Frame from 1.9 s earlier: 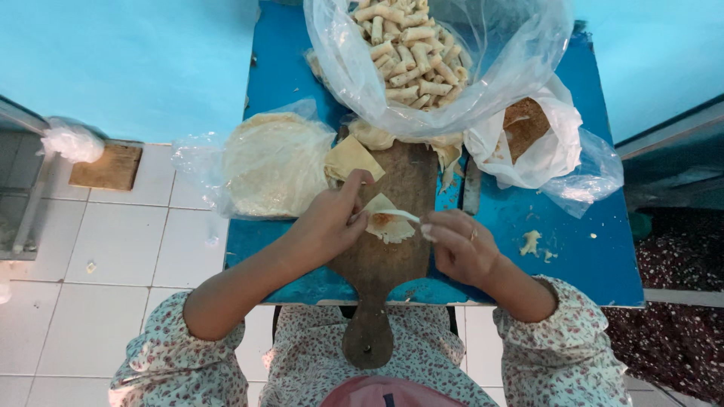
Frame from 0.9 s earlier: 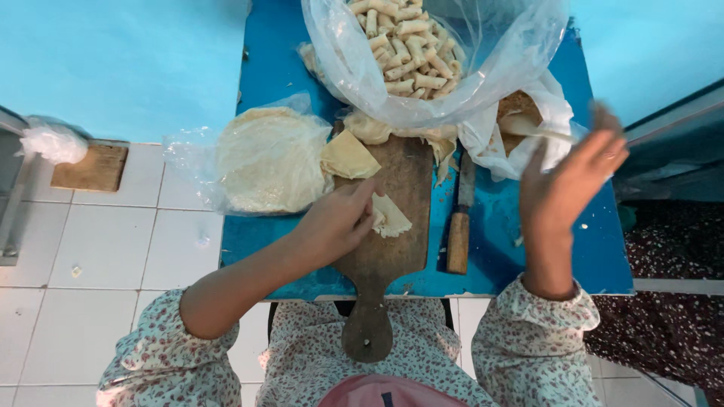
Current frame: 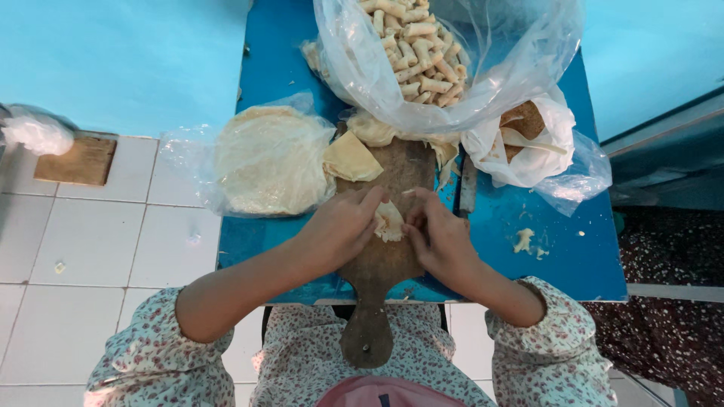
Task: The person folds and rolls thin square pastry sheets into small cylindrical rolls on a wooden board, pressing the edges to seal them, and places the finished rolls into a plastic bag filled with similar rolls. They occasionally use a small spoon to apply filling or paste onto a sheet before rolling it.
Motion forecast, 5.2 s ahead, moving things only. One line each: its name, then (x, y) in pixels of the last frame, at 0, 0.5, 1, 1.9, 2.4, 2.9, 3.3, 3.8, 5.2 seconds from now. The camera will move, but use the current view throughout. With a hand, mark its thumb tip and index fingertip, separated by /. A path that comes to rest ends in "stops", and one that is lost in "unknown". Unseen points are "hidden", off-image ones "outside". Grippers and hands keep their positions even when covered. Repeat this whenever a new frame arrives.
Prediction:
pastry sheet with brown filling: (389, 222) (385, 220) (381, 217) (381, 209) (381, 212) (379, 209) (380, 209) (381, 204) (377, 193)
left hand: (375, 220)/(382, 198) (373, 222)/(380, 199) (371, 228)/(371, 225) (367, 226)/(370, 220) (365, 220)/(374, 208) (369, 230)/(367, 220) (358, 221)/(375, 210) (365, 214)/(373, 205) (359, 185)/(370, 156)
right hand: (407, 227)/(412, 193) (391, 224)/(412, 186) (392, 237)/(402, 204) (386, 233)/(390, 213) (384, 220)/(398, 190) (388, 231)/(386, 200) (391, 217)/(409, 169) (390, 221)/(394, 187) (393, 213)/(388, 180)

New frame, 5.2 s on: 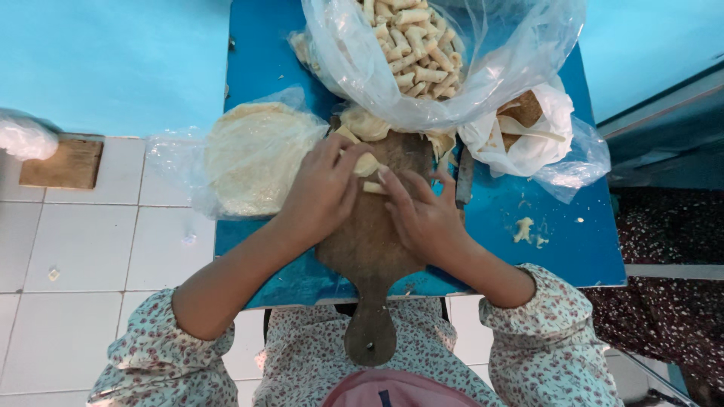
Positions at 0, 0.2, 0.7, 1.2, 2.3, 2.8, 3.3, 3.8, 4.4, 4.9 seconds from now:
pastry sheet with brown filling: (374, 188) (377, 179) (462, 239) hidden hidden hidden hidden hidden hidden hidden
stack of cut pastry sheets: (362, 162) (362, 162) (354, 163) (360, 156) (376, 160) (379, 175) (344, 164) (339, 155) (339, 145) (355, 149)
thin pastry sheet: hidden hidden hidden hidden hidden hidden (417, 135) (385, 177) (374, 179) (395, 176)
left hand: (356, 180)/(366, 150) (346, 174)/(360, 141) (346, 161)/(350, 148) (342, 167)/(344, 165) (364, 186)/(358, 176) (367, 194)/(375, 176) (329, 167)/(342, 161) (329, 158)/(341, 150) (328, 153)/(342, 142) (339, 166)/(355, 152)
right hand: (392, 206)/(386, 174) (389, 198)/(388, 152) (446, 235)/(485, 230) (401, 178)/(402, 170) (391, 173)/(408, 152) (398, 178)/(413, 155) (427, 149)/(431, 142) (395, 202)/(393, 177) (383, 197)/(383, 176) (390, 187)/(408, 171)

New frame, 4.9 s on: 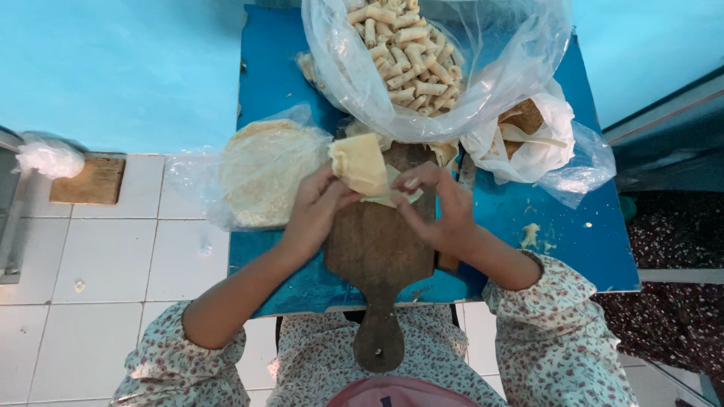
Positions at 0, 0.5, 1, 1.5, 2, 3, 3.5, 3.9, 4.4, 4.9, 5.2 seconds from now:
stack of cut pastry sheets: (360, 163) (378, 184) (358, 176) (344, 160) (378, 179) (352, 175) (381, 183) (390, 193) (395, 196) (429, 172) (430, 173)
thin pastry sheet: hidden hidden (423, 153) (379, 193) (389, 211) (389, 211) hidden hidden hidden hidden hidden
thin pastry sheet: hidden hidden hidden hidden hidden (449, 155) (385, 229) stops
thin pastry sheet: hidden hidden hidden hidden hidden hidden hidden hidden hidden (371, 197) (385, 208)
left hand: (346, 178)/(361, 163) (371, 200)/(382, 182) (340, 185)/(354, 179) (329, 176)/(342, 157) (364, 195)/(381, 178) (333, 172)/(345, 168) (362, 196)/(381, 187) (386, 209)/(388, 201) (372, 199)/(371, 196) (364, 187)/(359, 190) (375, 209)/(373, 177)
right hand: (396, 196)/(412, 180) (402, 185)/(420, 160) (450, 145)/(475, 107) (413, 221)/(397, 211) (399, 208)/(421, 182) (468, 160)/(485, 143) (400, 215)/(422, 200) (404, 204)/(424, 182) (422, 192)/(436, 166) (458, 165)/(469, 146) (457, 166)/(468, 147)

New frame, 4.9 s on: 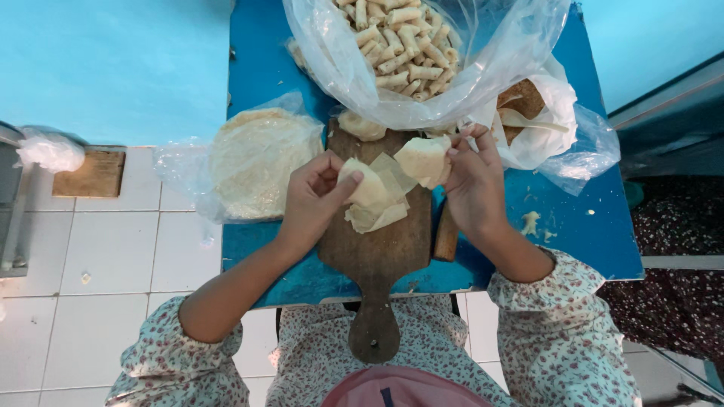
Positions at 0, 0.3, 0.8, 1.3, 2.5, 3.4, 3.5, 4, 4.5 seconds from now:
stack of cut pastry sheets: (424, 159) (425, 160) (396, 172) (391, 174) (376, 188) (327, 158) (327, 159) (342, 155) (392, 188)
thin pastry sheet: (365, 185) (379, 197) (381, 211) (381, 211) hidden hidden hidden hidden hidden
left hand: (358, 176)/(353, 179) (369, 198)/(366, 165) (384, 203)/(374, 178) (362, 187)/(361, 185) (372, 200)/(368, 167) (342, 179)/(334, 168) (324, 171)/(308, 148) (323, 163)/(321, 159) (392, 226)/(392, 213)
right hand: (454, 151)/(465, 131) (453, 153)/(464, 132) (414, 184)/(433, 157) (426, 173)/(438, 154) (400, 215)/(400, 181) (404, 229)/(402, 182) (404, 220)/(410, 180) (397, 202)/(404, 181) (404, 199)/(422, 166)

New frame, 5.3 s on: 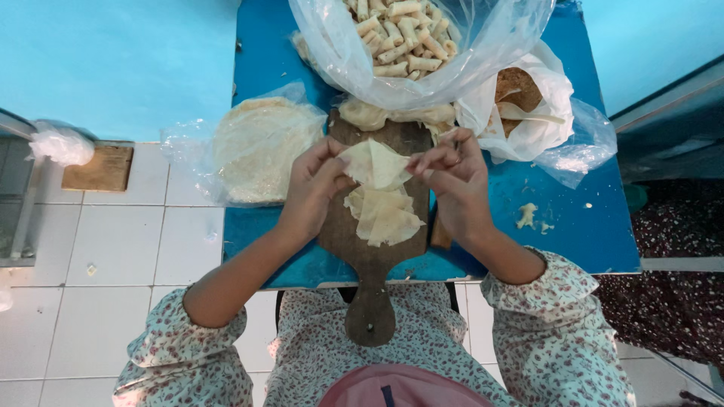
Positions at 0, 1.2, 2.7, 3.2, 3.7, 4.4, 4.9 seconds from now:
stack of cut pastry sheets: (371, 164) (337, 145) (335, 146) (336, 147) (394, 227) (390, 250) (389, 256)
left hand: (344, 157)/(350, 162) (316, 138)/(321, 141) (320, 142)/(327, 147) (320, 143)/(328, 148) (381, 227)/(386, 219) (381, 269)/(364, 263) (367, 271)/(363, 251)
right hand: (426, 174)/(444, 138) (419, 223)/(417, 200) (420, 238)/(429, 208) (398, 268)/(406, 242) (437, 240)/(455, 203) (399, 261)/(411, 225) (544, 257)/(536, 222)

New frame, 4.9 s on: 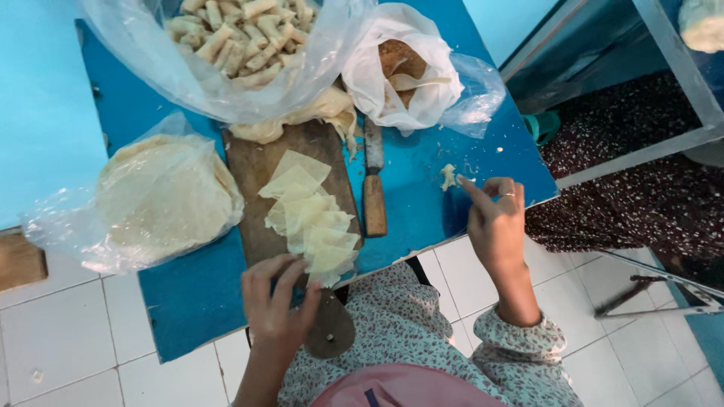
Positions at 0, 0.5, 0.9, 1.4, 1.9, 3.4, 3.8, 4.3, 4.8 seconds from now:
left hand: (316, 279)/(303, 262) (312, 277)/(299, 262) (312, 278)/(300, 261) (324, 299)/(316, 270) (333, 298)/(322, 265) stops
right hand: (478, 207)/(460, 177) (484, 200)/(465, 186) (479, 191)/(455, 172) (445, 234)/(418, 225) (358, 255)/(328, 240) (363, 238)/(324, 232) (357, 220)/(318, 210) (363, 204)/(327, 189) (460, 173)/(427, 153)

